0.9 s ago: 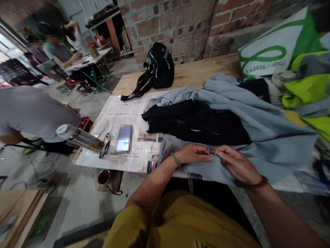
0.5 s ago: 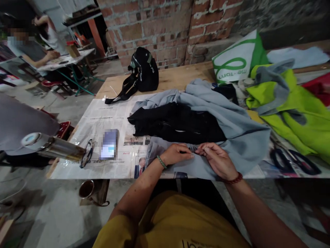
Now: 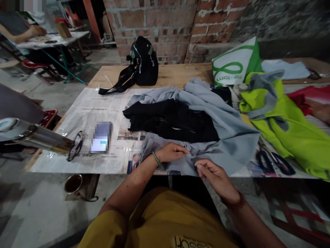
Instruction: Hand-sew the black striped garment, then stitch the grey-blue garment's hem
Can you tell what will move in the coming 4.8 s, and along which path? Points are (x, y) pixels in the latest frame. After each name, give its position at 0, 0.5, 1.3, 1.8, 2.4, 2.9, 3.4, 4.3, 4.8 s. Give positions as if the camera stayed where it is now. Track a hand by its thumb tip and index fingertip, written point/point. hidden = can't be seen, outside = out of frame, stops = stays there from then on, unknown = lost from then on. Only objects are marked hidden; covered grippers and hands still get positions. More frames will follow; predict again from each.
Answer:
sewing needle with thread: (194, 162) (191, 160) (191, 157) (190, 152) (191, 151) (188, 147) (188, 148) (196, 144) (212, 130)
grey-blue garment: (225, 125) (224, 127) (224, 128) (223, 129) (221, 123) (221, 125) (221, 126) (221, 124) (217, 116)
right hand: (199, 165)/(195, 165) (194, 165)/(188, 163) (192, 162)/(189, 161) (191, 155)/(189, 156) (208, 145)/(206, 141) (189, 145)/(188, 146) (188, 147)/(188, 146) (197, 135)/(200, 137) (218, 120)/(221, 122)

